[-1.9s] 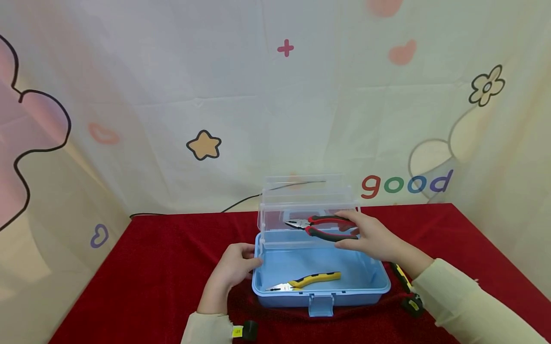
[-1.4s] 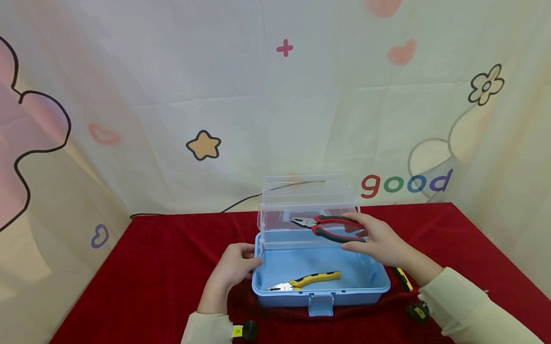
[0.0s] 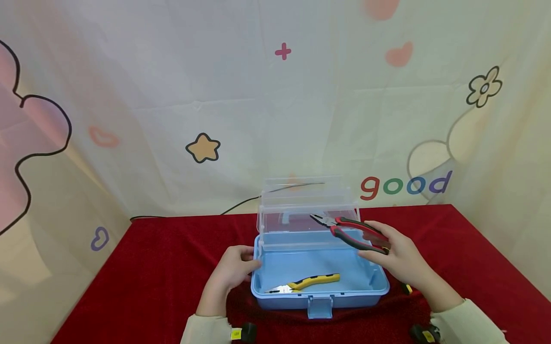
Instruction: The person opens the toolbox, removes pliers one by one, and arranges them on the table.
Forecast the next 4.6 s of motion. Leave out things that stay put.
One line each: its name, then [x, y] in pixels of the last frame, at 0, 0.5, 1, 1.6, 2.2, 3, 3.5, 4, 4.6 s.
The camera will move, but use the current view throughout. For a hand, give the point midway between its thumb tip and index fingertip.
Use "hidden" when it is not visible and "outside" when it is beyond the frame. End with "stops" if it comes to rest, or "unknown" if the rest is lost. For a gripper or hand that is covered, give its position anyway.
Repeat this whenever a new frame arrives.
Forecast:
red and black pliers: [349, 231] [355, 233] [364, 231] [382, 231] [396, 232] [409, 235] [419, 237] [423, 240] [425, 244]
right hand: [358, 233] [363, 234] [372, 234] [388, 235] [401, 236] [412, 239] [420, 242] [424, 244] [428, 246]

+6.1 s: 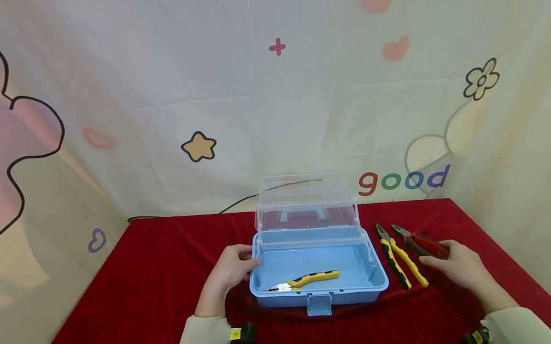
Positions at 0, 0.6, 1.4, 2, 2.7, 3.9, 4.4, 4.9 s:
right hand: [422, 247] [419, 254] [420, 256] [420, 252] [417, 249] [399, 241] [385, 240] [370, 241]

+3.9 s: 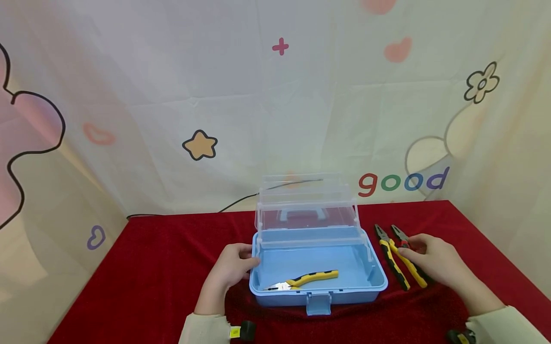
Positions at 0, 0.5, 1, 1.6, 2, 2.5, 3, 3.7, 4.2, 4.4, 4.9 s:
right hand: [398, 242] [384, 241] [369, 241] [352, 243] [345, 246] [334, 255] [331, 261] [327, 269] [326, 272] stops

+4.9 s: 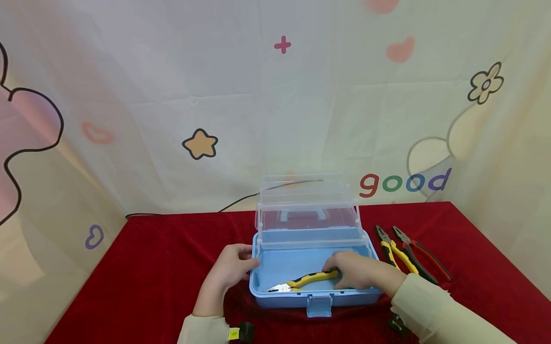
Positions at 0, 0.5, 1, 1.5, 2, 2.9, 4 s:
yellow and black pliers: [304, 281] [303, 277] [303, 277] [303, 275] [304, 274] [314, 269] [315, 260]
right hand: [327, 276] [326, 272] [325, 272] [324, 269] [325, 267] [335, 262] [340, 257]

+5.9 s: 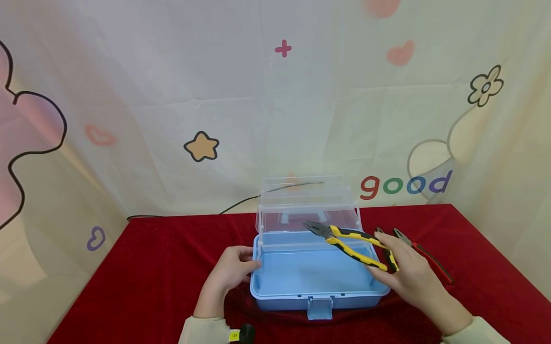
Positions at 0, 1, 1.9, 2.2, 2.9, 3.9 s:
yellow and black pliers: [347, 242] [370, 233] [388, 233] [393, 234] [403, 235] [416, 234]
right hand: [368, 246] [388, 245] [402, 243] [405, 244] [414, 245] [425, 243]

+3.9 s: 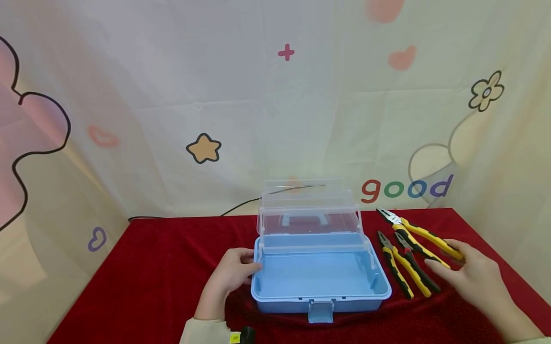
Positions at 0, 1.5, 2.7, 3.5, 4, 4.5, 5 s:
yellow and black pliers: [417, 237] [435, 243] [440, 246] [442, 248] [440, 250] [438, 252] hidden
right hand: [426, 246] [444, 249] [450, 251] [451, 252] unknown

